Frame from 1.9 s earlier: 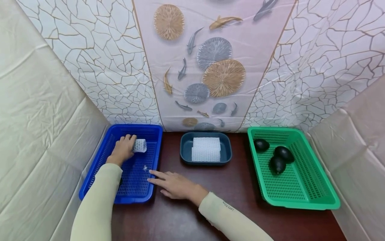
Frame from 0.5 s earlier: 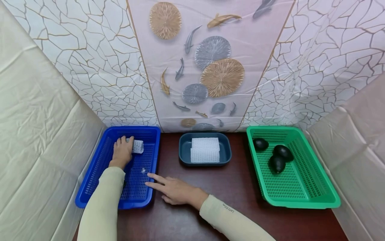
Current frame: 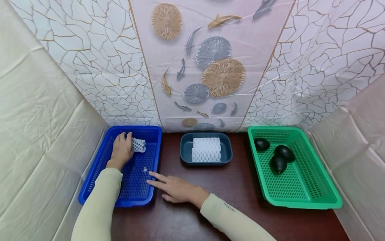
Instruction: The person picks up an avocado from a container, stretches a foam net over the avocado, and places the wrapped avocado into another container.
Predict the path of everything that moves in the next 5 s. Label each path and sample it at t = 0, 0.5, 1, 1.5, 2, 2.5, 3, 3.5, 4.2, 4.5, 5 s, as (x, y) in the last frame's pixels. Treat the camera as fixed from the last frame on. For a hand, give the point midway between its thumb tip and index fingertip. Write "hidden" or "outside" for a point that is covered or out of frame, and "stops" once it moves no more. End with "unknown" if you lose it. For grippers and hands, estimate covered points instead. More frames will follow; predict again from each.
left hand: (136, 141) (140, 139) (156, 139) (175, 145) (192, 150) (201, 157) (204, 160) (202, 162) stops
right hand: (159, 188) (169, 179) (193, 167) (217, 161) (239, 155) (256, 150) (269, 149) (272, 152) (276, 156) stops

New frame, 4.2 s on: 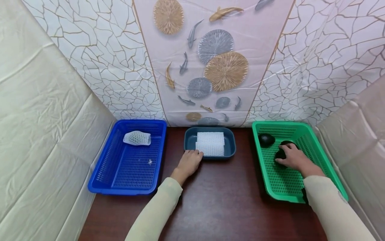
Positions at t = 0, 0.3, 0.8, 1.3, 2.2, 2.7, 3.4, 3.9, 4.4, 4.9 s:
dark avocado: (281, 158) (281, 158) (280, 158) (280, 159) (281, 157) (277, 148) (263, 143) (247, 146) (232, 156) (224, 167)
right hand: (281, 152) (281, 151) (283, 154) (282, 156) (279, 155) (277, 146) (263, 143) (247, 145) (234, 154) (227, 165)

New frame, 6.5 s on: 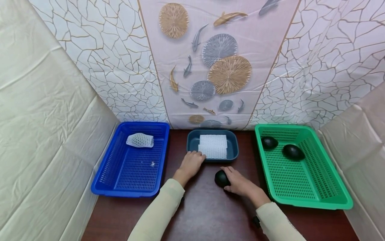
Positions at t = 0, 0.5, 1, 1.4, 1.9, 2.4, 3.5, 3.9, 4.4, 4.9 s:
left hand: (206, 158) (206, 158) (206, 158) (206, 158) (206, 159) (209, 153) (210, 148) (210, 147) stops
right hand: (226, 176) (225, 176) (225, 176) (224, 176) (226, 173) (228, 164) (227, 144) (228, 144) (231, 141) (234, 144)

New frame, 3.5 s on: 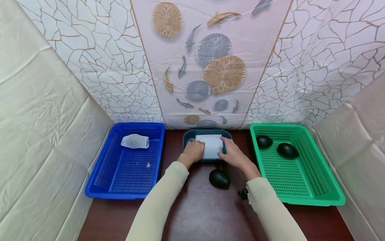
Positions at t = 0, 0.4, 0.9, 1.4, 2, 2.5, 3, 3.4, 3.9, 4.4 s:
white foam net sleeve: (209, 152) (209, 151) (210, 148) (211, 146) (213, 149) (214, 149) (217, 151) (216, 153) (213, 156) (213, 158)
left hand: (206, 148) (206, 147) (206, 145) (205, 144) (208, 146) (212, 144) (221, 145) (220, 144) (214, 140) (215, 142)
right hand: (223, 144) (223, 144) (227, 141) (229, 143) (229, 145) (228, 147) (227, 149) (226, 150) (227, 159) (227, 158)

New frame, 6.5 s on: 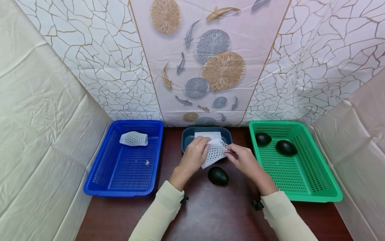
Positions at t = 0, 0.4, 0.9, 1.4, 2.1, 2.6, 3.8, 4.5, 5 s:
dark avocado: (218, 176) (218, 176) (218, 176) (218, 176) (218, 176) (219, 176) (219, 176) (225, 168) (231, 156)
white foam net sleeve: (214, 153) (214, 146) (215, 148) (213, 145) (206, 144) stops
left hand: (214, 142) (218, 143) (219, 146) (214, 146) (208, 144) stops
right hand: (228, 152) (228, 149) (226, 149) (230, 149) (227, 167) (225, 174) (224, 173) (230, 167) (237, 155)

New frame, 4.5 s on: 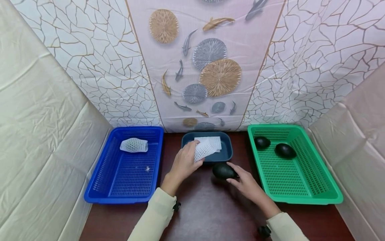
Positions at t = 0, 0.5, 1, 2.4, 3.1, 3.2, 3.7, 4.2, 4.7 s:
dark avocado: (224, 171) (230, 160) (232, 149) (225, 154) (222, 158) (222, 158) stops
white foam net sleeve: (204, 149) (203, 150) (204, 152) (212, 156) (214, 159) (214, 159) (216, 161) (216, 161) (216, 158)
left hand: (205, 149) (205, 149) (206, 151) (215, 156) (219, 158) (219, 158) (221, 159) (222, 158) (215, 159)
right hand: (230, 170) (237, 159) (240, 148) (230, 153) (228, 157) (227, 157) (226, 158) (226, 158) (230, 155)

